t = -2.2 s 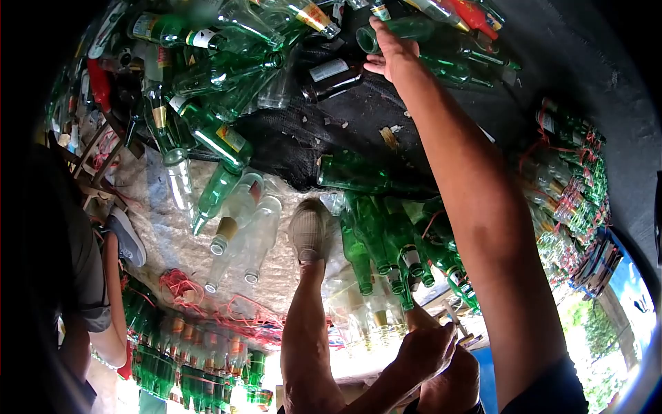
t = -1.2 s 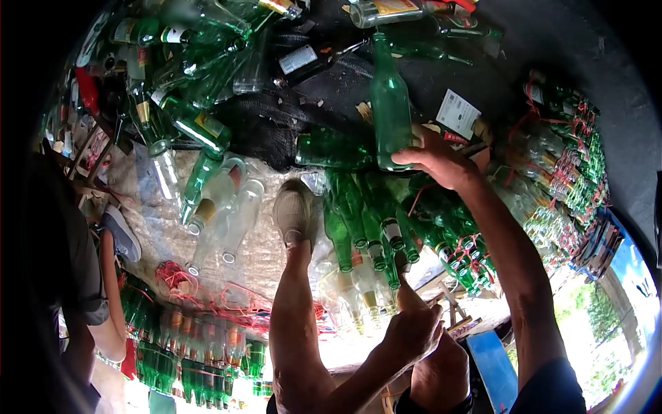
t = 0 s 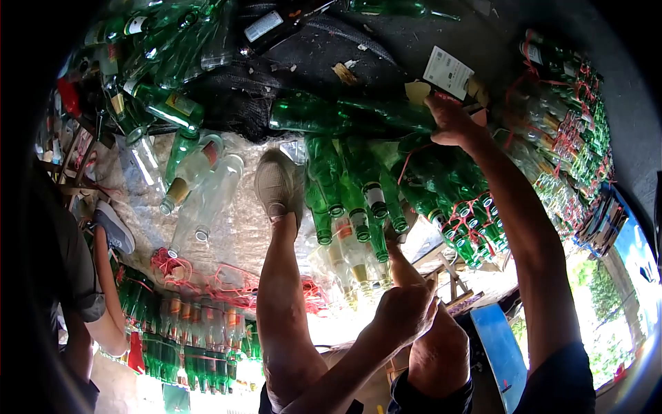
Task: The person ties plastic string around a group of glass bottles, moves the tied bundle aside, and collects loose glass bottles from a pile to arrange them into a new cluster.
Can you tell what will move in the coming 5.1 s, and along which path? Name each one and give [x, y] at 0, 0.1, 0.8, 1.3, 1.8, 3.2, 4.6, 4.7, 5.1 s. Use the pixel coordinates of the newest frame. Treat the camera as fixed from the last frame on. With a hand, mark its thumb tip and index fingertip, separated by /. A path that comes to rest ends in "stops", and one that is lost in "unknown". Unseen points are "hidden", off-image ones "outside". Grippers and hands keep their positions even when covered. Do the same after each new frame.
pale green glass bottle: [393, 114] [397, 116] [455, 194] [455, 271] [431, 265] [395, 223] stops
green glass bottle: [398, 6] [398, 6] [398, 6] [398, 6] [398, 6] [398, 6] [419, 85] [420, 107] [421, 165]
left hand: [436, 301]/[432, 285] [435, 300]/[431, 283] [451, 272]/[429, 238] [452, 304]/[444, 265] [429, 300]/[423, 264] [433, 285]/[422, 257] [438, 277]/[425, 255] [437, 279]/[424, 258] [435, 283]/[422, 263]
right hand: [435, 132]/[428, 109] [436, 139]/[431, 112] [473, 276]/[483, 228] [479, 278]/[488, 252] [445, 281]/[459, 269] [436, 276]/[432, 254] [447, 117]/[453, 130] [452, 147]/[463, 153] [435, 196]/[451, 195]

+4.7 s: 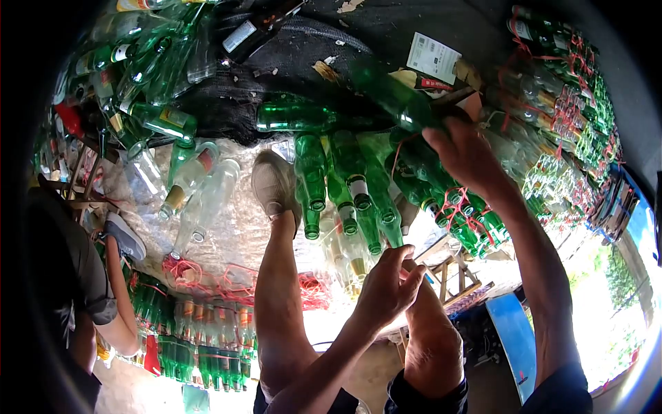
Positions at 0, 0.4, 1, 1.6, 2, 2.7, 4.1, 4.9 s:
green glass bottle: [393, 94] [404, 153] [401, 172] stops
green bottle with label: outside outside outside outside outside [411, 49] [420, 117] [364, 94]
right hand: [429, 131]/[445, 137] [420, 185]/[437, 182] [397, 204]/[426, 183] outside [417, 10]/outside [413, 49]/[395, 29] [406, 125]/[424, 131] [354, 103]/[375, 101]

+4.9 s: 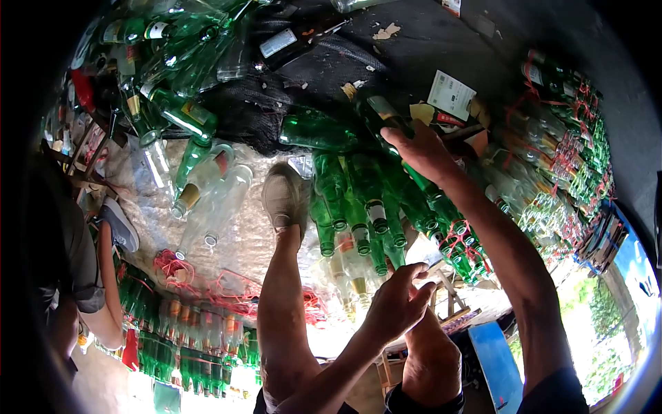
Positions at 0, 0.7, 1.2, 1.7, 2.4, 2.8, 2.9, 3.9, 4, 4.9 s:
green bottle with label: [391, 124] [326, 110] [333, 110] stops
clear bottle with yellow label: [357, 2] [357, 2] [357, 2] [373, 1] [387, 38] [399, 57] [395, 65] [223, 171] stops
left hand: [433, 288]/[422, 267] [431, 290]/[422, 270] [435, 285]/[425, 264] [430, 277]/[420, 257] [431, 288]/[422, 267] [430, 289]/[420, 267] [431, 289]/[421, 267] [432, 281]/[425, 256] [433, 279]/[426, 255] [439, 272]/[431, 252]
right hand: [383, 132]/[400, 132] [347, 129]/[351, 94] [350, 87]/[355, 72] [378, 7]/outside [400, 52]/[401, 26] [401, 76]/[417, 60] [393, 83]/[409, 70] [211, 146]/[224, 159] [212, 149]/[233, 154] outside

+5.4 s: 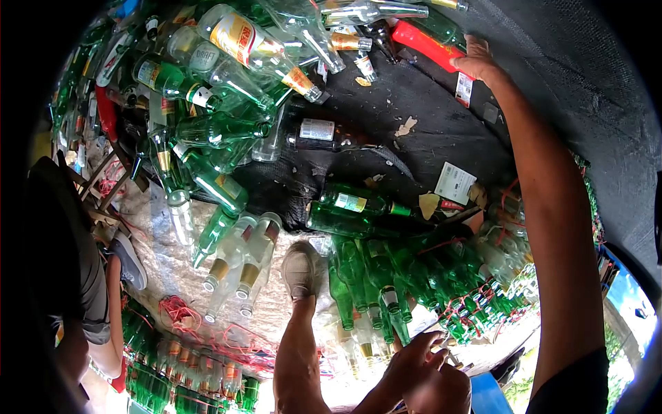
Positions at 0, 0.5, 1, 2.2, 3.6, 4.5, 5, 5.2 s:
dull green glass bottle: [442, 28] [431, 36] [420, 42] [426, 90] [267, 213] [235, 220] stops
left hand: [444, 350]/[439, 332] [439, 350]/[434, 332] [437, 351]/[432, 332] [437, 356]/[432, 341] [421, 353]/[421, 336] [418, 357]/[417, 340] [425, 362]/[421, 349] [416, 365]/[412, 354]
right hand: [452, 59]/[466, 33] [447, 64]/[462, 48] [413, 76]/[434, 72] [420, 118]/[425, 122] [280, 245]/[284, 241] [388, 320]/[388, 313] [470, 318]/[490, 294] [467, 322]/[490, 294]

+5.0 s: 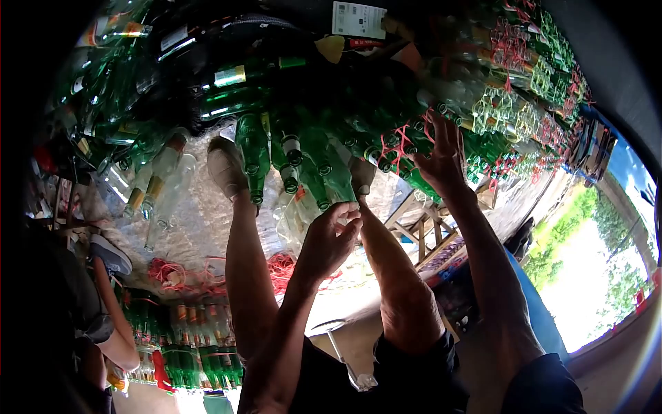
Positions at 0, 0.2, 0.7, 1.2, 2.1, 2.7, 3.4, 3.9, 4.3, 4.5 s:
bundle of green bottles tied with red string: [391, 112] [391, 112] [397, 109] [395, 109] [393, 111] [391, 106] [391, 69] [407, 30] outside outside
left hand: [360, 222]/[354, 206] [355, 230]/[351, 217] [321, 289]/[321, 273] [296, 336]/[299, 328] [290, 332]/[291, 325] [273, 338]/[270, 330] [266, 325]/[260, 318] [308, 321]/[299, 319] [318, 314]/[307, 312] [324, 310]/[312, 309]
right hand: [417, 153]/[430, 113] [418, 161]/[430, 114] [413, 157]/[424, 111] [410, 153]/[422, 109] [425, 149]/[437, 113] [431, 151]/[450, 100] [448, 106]/[450, 51] [466, 36]/outside unknown

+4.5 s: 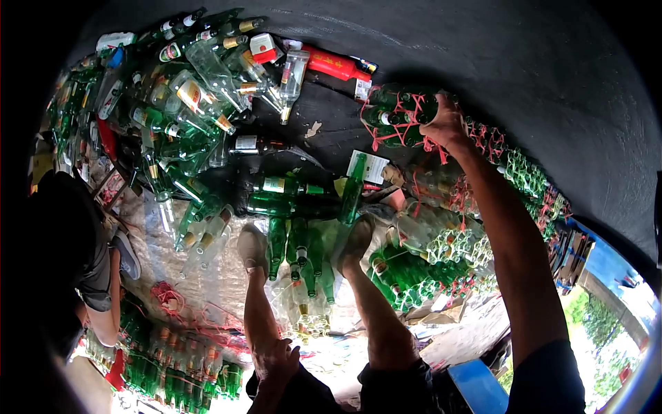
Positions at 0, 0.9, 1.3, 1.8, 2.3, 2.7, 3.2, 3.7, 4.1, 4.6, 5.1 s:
green glass bottle: [353, 191] [353, 191] [353, 191] [353, 191] [351, 195] [348, 209] [287, 223] [241, 240] [248, 239] [252, 243] [259, 256]
bundle of green bottles tied with red string: [401, 116] [400, 102] [404, 104] [408, 108] [408, 108] [408, 108] [408, 108] [408, 108] [408, 108] [408, 108] hidden
left hand: [298, 347]/[291, 344] [308, 341]/[300, 337] [309, 339]/[301, 335] [309, 343]/[302, 338] [305, 337]/[299, 331] [298, 346]/[290, 336] [278, 350]/[269, 340] [270, 358]/[261, 348] [272, 362]/[263, 352] [264, 359]/[255, 350] [279, 357]/[271, 350]
right hand: [427, 124]/[437, 94] [422, 103]/[437, 83] [419, 105]/[442, 82] [363, 167]/[377, 164] [352, 169]/[360, 168] [354, 204]/[361, 195] [303, 240]/[313, 229] [244, 254]/[242, 242] [249, 256]/[245, 247] [254, 263]/[249, 255] [322, 317]/[320, 313]

